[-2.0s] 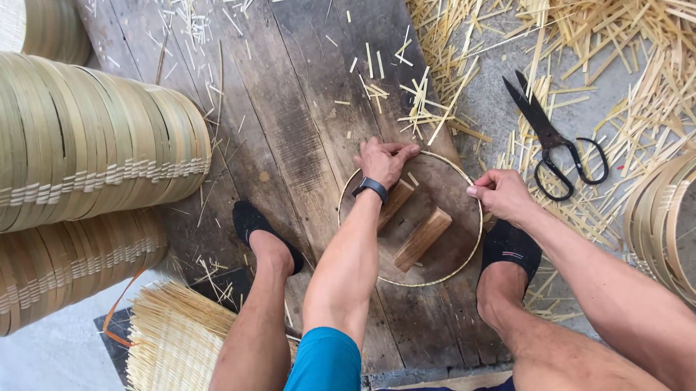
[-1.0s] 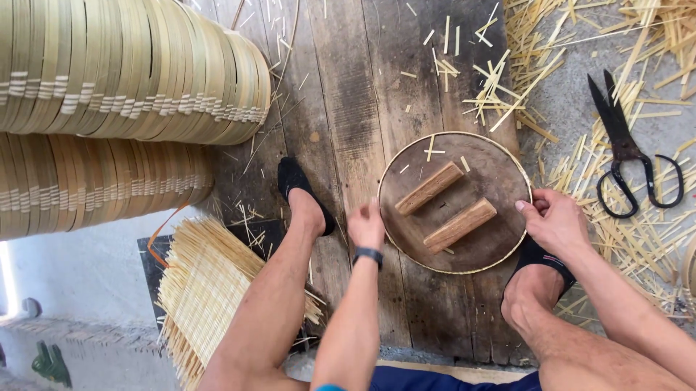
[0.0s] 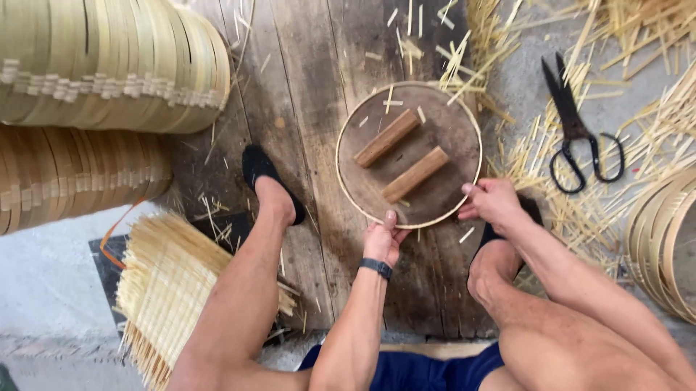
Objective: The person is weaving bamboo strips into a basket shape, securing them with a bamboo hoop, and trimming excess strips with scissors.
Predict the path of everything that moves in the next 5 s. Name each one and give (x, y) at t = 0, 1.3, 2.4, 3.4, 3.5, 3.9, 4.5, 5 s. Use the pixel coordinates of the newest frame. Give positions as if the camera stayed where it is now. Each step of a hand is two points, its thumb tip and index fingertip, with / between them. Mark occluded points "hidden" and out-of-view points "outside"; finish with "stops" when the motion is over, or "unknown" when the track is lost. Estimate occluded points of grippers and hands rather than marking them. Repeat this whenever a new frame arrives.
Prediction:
round wooden mold with two handles: (409, 155) (435, 145) (451, 180) (415, 156) stops
finished round woven bamboo tray: (409, 156) (430, 118) outside stops
square woven bamboo mat: (169, 299) (169, 299) (169, 299) (172, 307) (165, 310) (173, 348) (169, 316) (283, 160)
left hand: (391, 209)/(392, 206) (389, 158)/(377, 129) (321, 74)/(303, 63) (213, 286)/(211, 295) (186, 300)/(189, 306) (270, 272)/(274, 275) (196, 327)/(193, 320) (267, 295)/(273, 269)
right hand: (463, 185)/(462, 195) (446, 153)/(428, 145) (497, 194)/(460, 191) (472, 203)/(469, 217) (474, 198)/(471, 211) (478, 196)/(472, 206) (486, 193)/(476, 201) (531, 150)/(501, 155)

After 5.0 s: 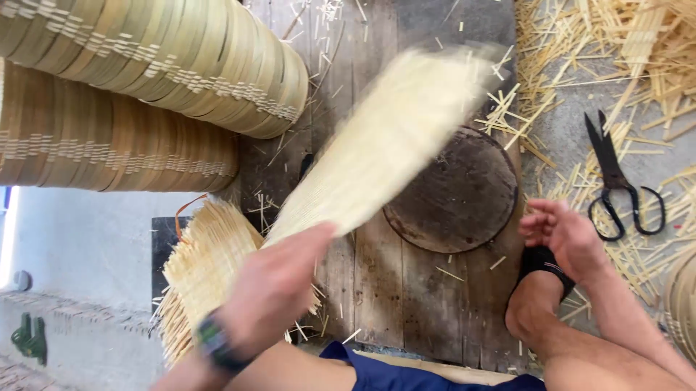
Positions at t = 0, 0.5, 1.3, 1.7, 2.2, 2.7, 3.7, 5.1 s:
square woven bamboo mat: (381, 141) (453, 177) (465, 186) (461, 185) stops
thin bamboo hoop: hidden hidden hidden hidden hidden (602, 183) (481, 165) (451, 193)
left hand: (316, 261)/(326, 240) (404, 214)/(392, 193) (383, 191)/(372, 183) (378, 189)/(358, 181) (382, 162)/(334, 145) (469, 77)/(485, 106) (355, 137)/(367, 153) (381, 192)/(376, 185)
right hand: (561, 204)/(531, 205) (523, 191)/(518, 183) outside outside unknown

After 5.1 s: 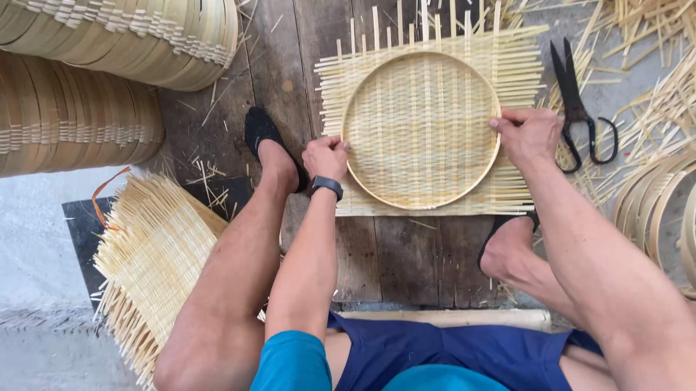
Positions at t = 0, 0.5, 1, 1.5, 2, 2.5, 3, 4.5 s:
square woven bamboo mat: (424, 125) (424, 125) (424, 125) (424, 125) (432, 108) (426, 102) (427, 117) (420, 136)
thin bamboo hoop: (421, 129) (421, 124) (421, 126) (420, 130) (431, 119) (422, 110) (425, 123) (419, 138)
left hand: (345, 139)/(338, 132) (344, 137)/(341, 131) (347, 140)/(343, 134) (343, 140)/(339, 135) (413, 49)/(409, 34) (409, 45)/(410, 42) (415, 41)/(402, 67) (344, 104)/(346, 123)
right hand: (494, 117)/(500, 105) (495, 117)/(504, 111) (495, 114)/(504, 109) (496, 123)/(505, 116) (394, 197)/(391, 157) (421, 69)/(428, 37) (447, 48)/(446, 47) (489, 148)/(500, 147)

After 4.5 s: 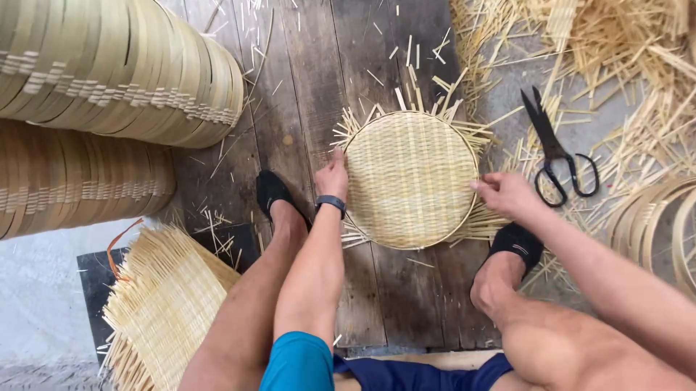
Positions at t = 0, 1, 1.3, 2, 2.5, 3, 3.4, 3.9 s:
large black scissors: (552, 150) (552, 150) (539, 156) (547, 150) (519, 156) (487, 174) (488, 160) (478, 141)
left hand: (339, 153)/(342, 170) (379, 156)/(334, 162) (434, 170)/(364, 153) (440, 190)/(388, 139) (443, 155)/(426, 135) (445, 177)/(420, 131) (444, 186)/(389, 139) (443, 193)/(395, 139)
right hand: (475, 188)/(486, 186) (527, 159)/(526, 158) (540, 195)/(566, 175) (533, 173)/(525, 190) (507, 179)/(506, 200) (481, 185)/(500, 197) (497, 183)/(525, 167) (495, 158)/(521, 147)

